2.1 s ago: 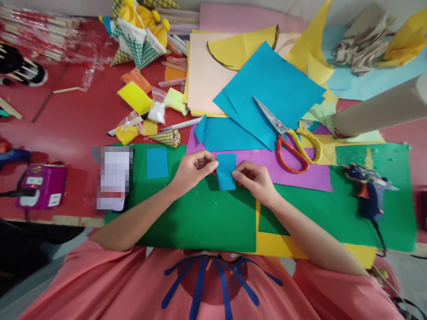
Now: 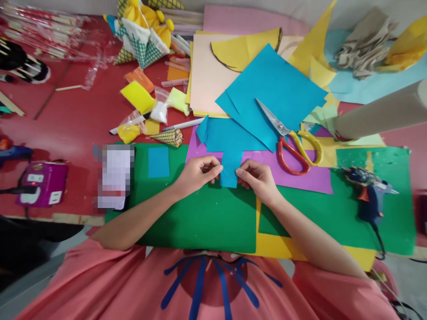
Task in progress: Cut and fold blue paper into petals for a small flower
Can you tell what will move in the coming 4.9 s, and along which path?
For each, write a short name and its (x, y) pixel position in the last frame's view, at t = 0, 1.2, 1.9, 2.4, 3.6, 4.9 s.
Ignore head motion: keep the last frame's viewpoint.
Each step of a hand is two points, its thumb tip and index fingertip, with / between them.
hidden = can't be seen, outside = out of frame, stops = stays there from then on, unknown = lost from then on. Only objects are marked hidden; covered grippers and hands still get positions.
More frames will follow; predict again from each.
small folded blue paper: (230, 170) (234, 165) (236, 163) (236, 162) (235, 167) (227, 166)
left hand: (224, 167)/(219, 174) (227, 171)/(220, 177) (227, 172)/(221, 178) (226, 174)/(220, 179) (227, 172)/(225, 167) (226, 167)/(224, 153)
right hand: (234, 170)/(240, 176) (239, 165)/(243, 173) (241, 162)/(245, 170) (242, 162)/(245, 169) (238, 167)/(243, 173) (235, 174)/(239, 181)

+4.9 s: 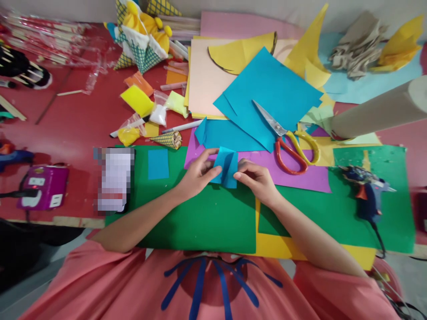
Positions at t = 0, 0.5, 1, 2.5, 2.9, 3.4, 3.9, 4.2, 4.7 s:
small folded blue paper: (225, 167) (223, 163) (221, 161) (231, 163) (229, 162) (227, 172) stops
left hand: (224, 168)/(223, 154) (219, 162)/(219, 154) (218, 160)/(216, 148) (220, 173)/(221, 169) (222, 171)/(217, 152) (223, 172)/(225, 163) (224, 172)/(228, 165) (225, 171)/(229, 167) (222, 170)/(224, 166)
right hand: (233, 174)/(237, 181) (237, 167)/(242, 174) (245, 166)/(237, 155) (237, 177)/(234, 169) (234, 172)/(239, 170) (232, 173)/(232, 164) (232, 172)/(230, 169) (231, 172)/(229, 170) (232, 170)/(233, 170)

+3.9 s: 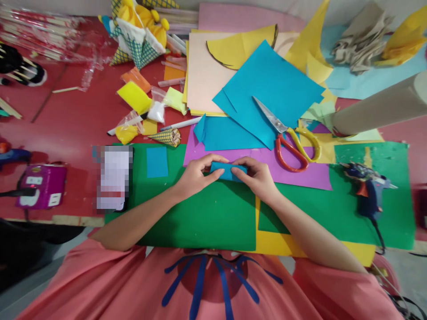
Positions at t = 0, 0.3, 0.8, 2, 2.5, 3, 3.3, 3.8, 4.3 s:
small folded blue paper: (227, 172) (226, 174) (225, 172) (225, 170) (225, 183) (229, 174) (227, 173) (229, 168) (229, 170)
left hand: (224, 170)/(228, 162) (225, 169)/(229, 165) (222, 167)/(224, 163) (220, 165)/(225, 162) (225, 178)/(228, 169) (222, 168)/(220, 156) (224, 167)/(220, 155) (225, 168)/(219, 173) (225, 166)/(217, 172)
right hand: (232, 169)/(230, 167) (231, 169)/(229, 167) (232, 168)/(233, 167) (236, 164)/(237, 167) (229, 177)/(229, 179) (233, 170)/(235, 174) (233, 172)/(237, 176) (234, 167)/(238, 171) (234, 168)/(238, 172)

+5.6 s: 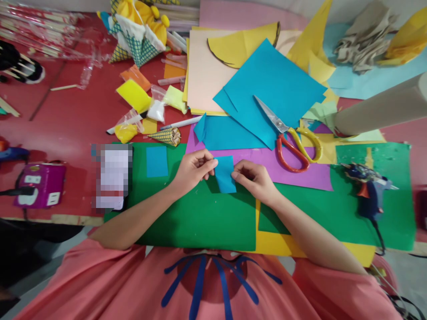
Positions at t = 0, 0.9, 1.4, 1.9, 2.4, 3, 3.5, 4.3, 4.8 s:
small folded blue paper: (225, 174) (231, 168) (232, 166) (233, 165) (235, 163) (236, 163) (231, 165) (232, 164) (234, 162)
left hand: (219, 162)/(211, 169) (224, 167)/(218, 173) (225, 167)/(219, 173) (226, 170)/(220, 174) (228, 170)/(220, 176) (230, 172)/(221, 181) (226, 170)/(217, 177) (222, 164)/(218, 164) (216, 159)/(217, 168)
right hand: (232, 173)/(234, 177) (235, 167)/(241, 171) (236, 164)/(242, 169) (237, 162)/(243, 167) (239, 159)/(246, 166) (241, 158)/(247, 165) (237, 164)/(241, 168) stops

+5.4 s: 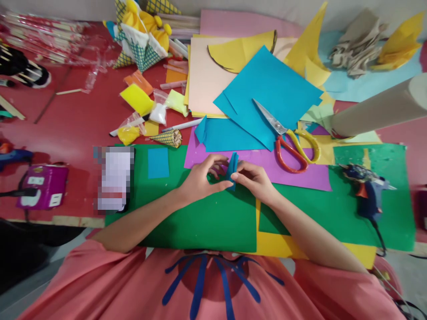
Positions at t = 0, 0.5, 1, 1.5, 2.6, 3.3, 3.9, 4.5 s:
small folded blue paper: (232, 171) (225, 165) (230, 164) (232, 161) (231, 174) (230, 177) (231, 174) (238, 158)
left hand: (232, 184)/(227, 161) (222, 167)/(222, 154) (223, 164)/(222, 161) (223, 165)/(221, 158) (218, 171)/(229, 168) (224, 174)/(226, 167) (223, 167)/(217, 171) (222, 164)/(213, 163)
right hand: (231, 175)/(236, 179) (237, 166)/(244, 171) (234, 168)/(235, 164) (237, 165)/(240, 164) (250, 159)/(237, 163) (233, 171)/(231, 171) (236, 168)/(234, 169) (244, 161)/(247, 160)

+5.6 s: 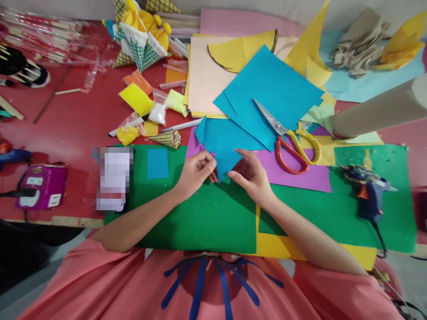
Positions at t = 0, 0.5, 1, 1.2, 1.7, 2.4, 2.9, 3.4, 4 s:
small folded blue paper: (225, 163) (227, 158) (226, 166) (227, 167) (228, 174) (230, 178) (229, 179) (223, 189) (221, 183)
left hand: (221, 161)/(214, 168) (227, 168)/(219, 166) (223, 173)/(218, 173) (224, 176)/(215, 178) (226, 184)/(225, 182) (223, 190)/(226, 189) (225, 193)/(231, 184) (228, 178)/(227, 173) (226, 171)/(225, 166)
right hand: (229, 174)/(233, 151) (230, 169)/(236, 171) (233, 169)/(233, 170) (235, 168)/(233, 168) (236, 166)/(236, 168) (237, 168)/(235, 169) (235, 168)/(234, 170) (229, 175)/(226, 176) (232, 170)/(233, 170)

